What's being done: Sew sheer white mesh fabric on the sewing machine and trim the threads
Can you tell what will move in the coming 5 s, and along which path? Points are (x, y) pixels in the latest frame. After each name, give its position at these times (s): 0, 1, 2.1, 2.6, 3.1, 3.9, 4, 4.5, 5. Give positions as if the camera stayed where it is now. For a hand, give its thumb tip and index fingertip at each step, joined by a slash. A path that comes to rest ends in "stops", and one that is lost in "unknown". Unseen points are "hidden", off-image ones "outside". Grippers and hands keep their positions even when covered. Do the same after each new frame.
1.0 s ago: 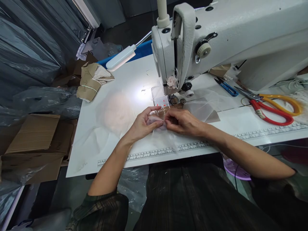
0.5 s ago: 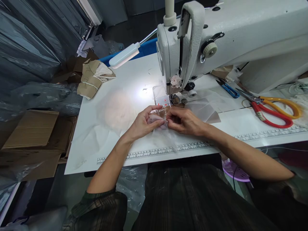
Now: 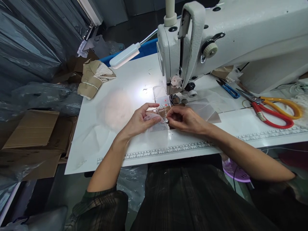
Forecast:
sheer white mesh piece: (158, 121) (158, 122) (163, 122) (168, 136) (168, 132) (171, 140) (170, 140) (163, 139) (161, 135)
left hand: (164, 120)/(160, 107) (165, 121)/(162, 110) (166, 130)/(164, 134) (168, 133)/(167, 135) (161, 133)/(161, 135) (169, 140)/(166, 140) (162, 139)/(160, 140) (154, 134)/(154, 133) (146, 128)/(147, 127)
right hand: (169, 121)/(169, 122) (172, 126)/(174, 127) (169, 126)/(173, 125) (174, 125)/(177, 125) (180, 128)/(181, 124) (175, 131)/(179, 132) (180, 124)/(185, 126) (174, 135)/(175, 136) (180, 120)/(181, 126)

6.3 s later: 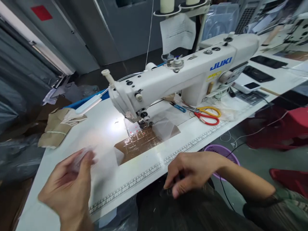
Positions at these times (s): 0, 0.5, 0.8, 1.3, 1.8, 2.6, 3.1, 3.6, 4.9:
sheer white mesh piece: (100, 164) (164, 145) (159, 110) (160, 108) (156, 110) hidden hidden hidden hidden
sheer white mesh piece: (164, 129) (164, 129) (164, 129) (164, 129) (159, 135) (150, 159) (151, 159) (142, 152) (136, 149)
left hand: (98, 152)/(86, 147) (183, 185)/(187, 180) (168, 171)/(174, 168) (171, 170)/(175, 167) (156, 155)/(141, 136) (159, 184)/(153, 168) (145, 150)/(143, 137) (134, 144)/(127, 144) (140, 148)/(138, 136)
right hand: (168, 191)/(165, 188) (161, 143)/(159, 142) (156, 96)/(154, 99) (168, 111)/(171, 114) (170, 127)/(164, 127) (169, 127)/(165, 121) (155, 146)/(152, 146) (139, 146)/(135, 147) (141, 147)/(139, 148)

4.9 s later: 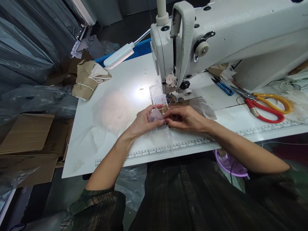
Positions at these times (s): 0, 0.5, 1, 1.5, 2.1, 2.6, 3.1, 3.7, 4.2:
sheer white mesh piece: (158, 122) (159, 122) (159, 123) (159, 122) (159, 122) (160, 121) (162, 119) (168, 135) (168, 131)
right hand: (168, 122)/(165, 122) (169, 120)/(169, 122) (169, 120)/(168, 120) (168, 121)/(169, 122) (167, 122)/(168, 121) (167, 118)/(171, 120) (171, 118)/(172, 118) (169, 126)/(170, 127) (171, 130)/(170, 124)

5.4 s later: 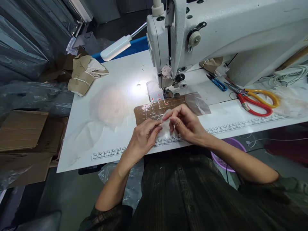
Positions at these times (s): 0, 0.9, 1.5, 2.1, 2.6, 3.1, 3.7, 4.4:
sheer white mesh piece: (166, 127) (158, 126) (155, 127) (172, 126) (162, 121) (167, 126) (170, 124) (178, 124)
left hand: (162, 129)/(164, 128) (147, 127)/(147, 127) (158, 126)/(147, 114) (165, 132)/(169, 126) (161, 126)/(158, 119) (166, 134)/(164, 134) (161, 137)/(168, 136) (181, 135)/(177, 127)
right hand: (170, 120)/(173, 122) (185, 107)/(188, 108) (160, 135)/(161, 131) (182, 123)/(182, 129) (207, 147)/(206, 148) (169, 135)/(169, 135) (180, 128)/(174, 126) (193, 128)/(188, 124)

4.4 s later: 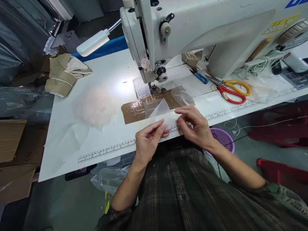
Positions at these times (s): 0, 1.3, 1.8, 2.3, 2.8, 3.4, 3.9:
sheer white mesh piece: (164, 117) (148, 123) stops
left hand: (167, 127)/(164, 120) (151, 111)/(152, 109) (153, 111)/(153, 109) (154, 110)/(153, 110) stops
right hand: (178, 119)/(173, 116) (160, 113)/(161, 111) (156, 109)/(155, 110) (154, 112)/(155, 111) (153, 111)/(154, 111) (155, 111)/(156, 111) (154, 112)/(157, 112)

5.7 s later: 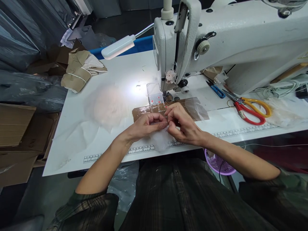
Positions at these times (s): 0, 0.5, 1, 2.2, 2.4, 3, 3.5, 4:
sheer white mesh piece: (162, 138) (155, 133) (161, 135) (163, 145) (163, 135) (165, 137) (173, 130) (195, 85)
left hand: (171, 126)/(168, 129) (164, 121)/(161, 119) (169, 125)/(165, 117) (172, 133)/(166, 134) (169, 124)/(167, 123) (171, 126)/(165, 119) (175, 131)/(169, 120) (170, 121)/(166, 118)
right hand: (169, 125)/(172, 125) (188, 122)/(191, 126) (165, 121)/(170, 123) (174, 113)/(177, 117) (179, 110)/(180, 117) (169, 118)/(174, 122) (176, 117)/(181, 121) (203, 47)/(198, 64)

